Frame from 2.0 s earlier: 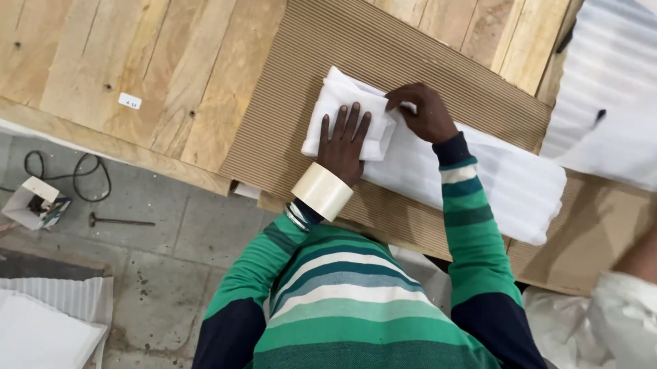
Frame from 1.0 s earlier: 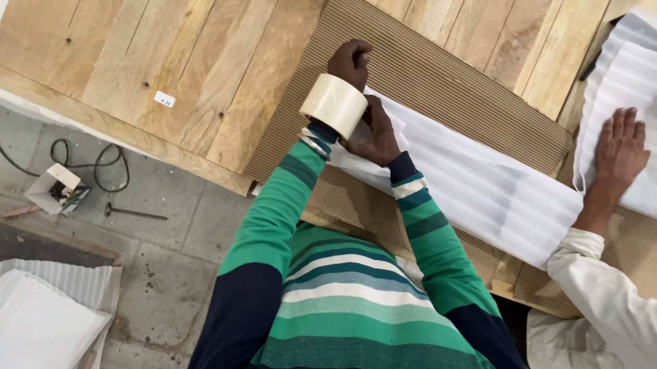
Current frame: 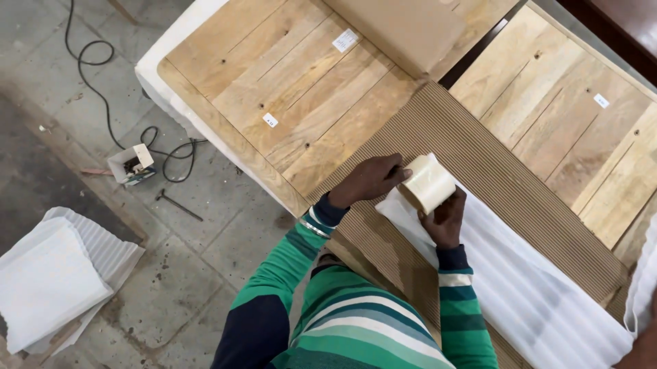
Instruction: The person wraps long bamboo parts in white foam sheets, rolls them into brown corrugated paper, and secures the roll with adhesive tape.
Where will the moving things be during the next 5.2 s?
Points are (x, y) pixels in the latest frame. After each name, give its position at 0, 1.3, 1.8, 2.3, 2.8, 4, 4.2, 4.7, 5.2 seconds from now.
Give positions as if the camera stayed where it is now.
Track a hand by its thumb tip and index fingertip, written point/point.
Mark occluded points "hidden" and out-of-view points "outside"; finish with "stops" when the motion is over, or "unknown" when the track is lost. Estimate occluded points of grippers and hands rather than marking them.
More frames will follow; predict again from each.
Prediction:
left hand: (409, 173)/(397, 173) (405, 176)/(397, 181) (404, 162)/(396, 172) (410, 174)/(413, 168) (409, 175)/(415, 169) (417, 168)/(431, 159) (415, 166)/(424, 161) (420, 166)/(422, 160) (426, 163)/(436, 151)

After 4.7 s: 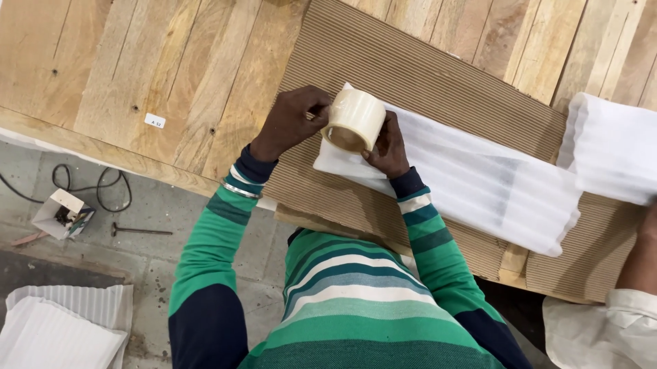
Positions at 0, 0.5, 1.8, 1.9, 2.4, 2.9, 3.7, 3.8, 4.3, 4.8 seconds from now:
roll of clear adhesive tape: (353, 121) (354, 120) (357, 119) (357, 119) (355, 118) (356, 118) (364, 123) (366, 128) (343, 117) (376, 131)
left hand: (333, 115)/(331, 108) (334, 111)/(338, 93) (344, 105)/(347, 98) (349, 100)/(347, 97) (352, 105)/(355, 84) (355, 98)/(359, 90) (336, 88)/(343, 64) (344, 101)/(345, 54) (308, 104)/(315, 107) (299, 104)/(302, 114)
right hand: (362, 151)/(373, 113) (363, 150)/(374, 111) (359, 150)/(372, 112) (360, 150)/(372, 112) (360, 151)/(370, 112) (358, 149)/(371, 108) (382, 144)/(373, 99) (393, 138)/(370, 110) (380, 107)/(365, 133) (366, 125)/(371, 122)

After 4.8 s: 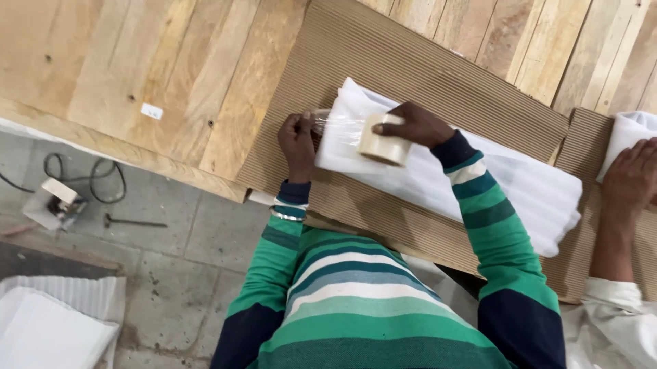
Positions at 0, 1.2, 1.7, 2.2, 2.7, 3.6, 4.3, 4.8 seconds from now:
long part wrapped in white foam: (450, 172) (451, 167) (455, 175) (484, 188) (484, 188) (458, 187) (454, 179) (437, 171)
roll of clear adhesive tape: (385, 139) (395, 140) (489, 197) (502, 191) (491, 191) stops
left hand: (309, 111)/(311, 121) (346, 123)/(331, 113) (402, 181)/(390, 126) (482, 221)/(489, 172) (527, 278)/(548, 249) (526, 250)/(536, 218) (531, 249)/(546, 220) (552, 277)/(568, 255)
right hand: (375, 133)/(380, 129) (398, 133)/(393, 129) (480, 193)/(479, 184) (499, 185)/(515, 175) (517, 219)/(526, 215) (544, 231)/(556, 233) (549, 220)/(560, 210) (516, 183)/(513, 181)

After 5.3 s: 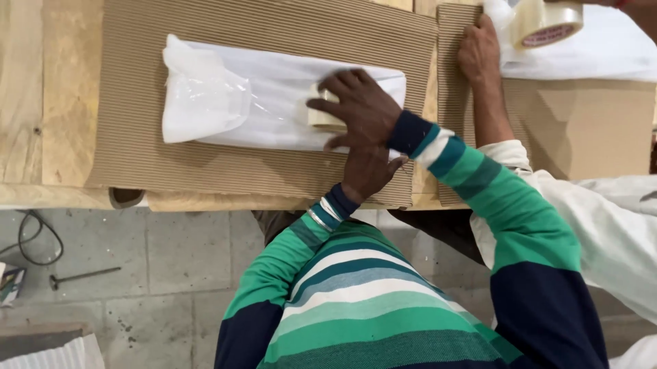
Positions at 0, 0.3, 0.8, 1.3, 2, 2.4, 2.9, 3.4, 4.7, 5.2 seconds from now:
long part wrapped in white foam: (284, 98) (285, 97) (280, 97) (293, 96) (292, 107) (292, 114) (292, 114) (292, 114) (289, 113) (303, 124)
roll of clear adhesive tape: (326, 109) (330, 100) (332, 98) (383, 87) (437, 126) (436, 135) (437, 153) (457, 125) (428, 195) (428, 195)
left hand: (404, 161)/(386, 139) (404, 155)/(390, 125) (399, 156)/(375, 115) (398, 156)/(375, 120) (394, 160)/(372, 124) (409, 129)/(408, 118) (417, 124)/(412, 123) (409, 118)/(410, 116) (255, 109)/(248, 71) (181, 174)/(154, 124)
right hand: (325, 149)/(309, 99) (321, 124)/(316, 74) (328, 110)/(331, 75) (395, 79)/(383, 64) (415, 128)/(416, 123) (413, 134)/(415, 126) (415, 130)/(418, 124) (422, 130)/(420, 131) (361, 185)/(400, 151) (350, 166)/(379, 138)

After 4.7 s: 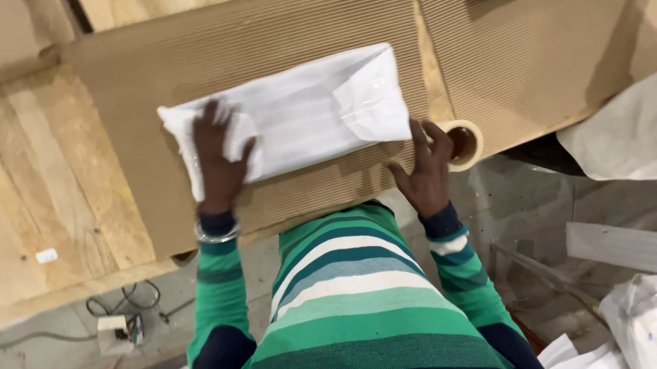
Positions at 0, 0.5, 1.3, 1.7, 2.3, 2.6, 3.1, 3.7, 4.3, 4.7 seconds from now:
long part wrapped in white foam: (289, 117) (305, 118) (291, 116) (289, 109) (286, 102) stops
roll of clear adhesive tape: (457, 145) (457, 145) (457, 145) (457, 145) (457, 145) (457, 145) (463, 136) (545, 122) (357, 188) (367, 195)
brown corrugated paper sheet: (262, 118) (262, 118) (262, 118) (262, 118) (262, 118) (262, 118) (272, 122) (278, 108) (285, 95) (289, 105)
left hand: (257, 139)/(235, 108) (222, 219)/(179, 187) (207, 185)/(188, 175) (204, 180)/(189, 167) (189, 187)/(171, 174) (190, 185)/(173, 174) (283, 223)/(256, 202) (263, 152)/(258, 149) (268, 133)/(260, 134) (300, 202)/(289, 195)
right hand: (387, 164)/(414, 118) (369, 147)/(387, 109) (378, 135)/(395, 106) (379, 130)/(395, 102) (373, 128)/(380, 106) (375, 128)/(380, 105) (435, 144)/(476, 115) (518, 141)/(568, 119) (362, 218)/(345, 203) (340, 155)/(315, 127)

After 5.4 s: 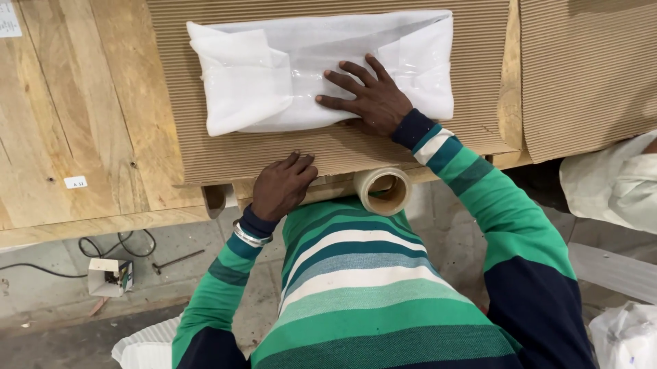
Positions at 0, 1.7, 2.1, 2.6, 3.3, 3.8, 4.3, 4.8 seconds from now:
long part wrapped in white foam: (326, 74) (436, 61) stops
brown corrugated paper sheet: (334, 72) (334, 69) (332, 68) (335, 68) (338, 69) (340, 66) (344, 67) (347, 67)
left hand: (311, 176)/(309, 172) (340, 119)/(327, 79) (341, 116)/(327, 77) (341, 114)/(326, 76) (341, 116)/(326, 72) (347, 115)/(330, 68) (356, 104)/(336, 59) (352, 103)/(334, 59)
right hand: (353, 129)/(317, 99) outside (350, 34)/(348, 32) (352, 52)/(345, 36) (355, 59)/(344, 38) (360, 59)/(351, 37) (357, 64)/(354, 39) (362, 98)/(363, 68)

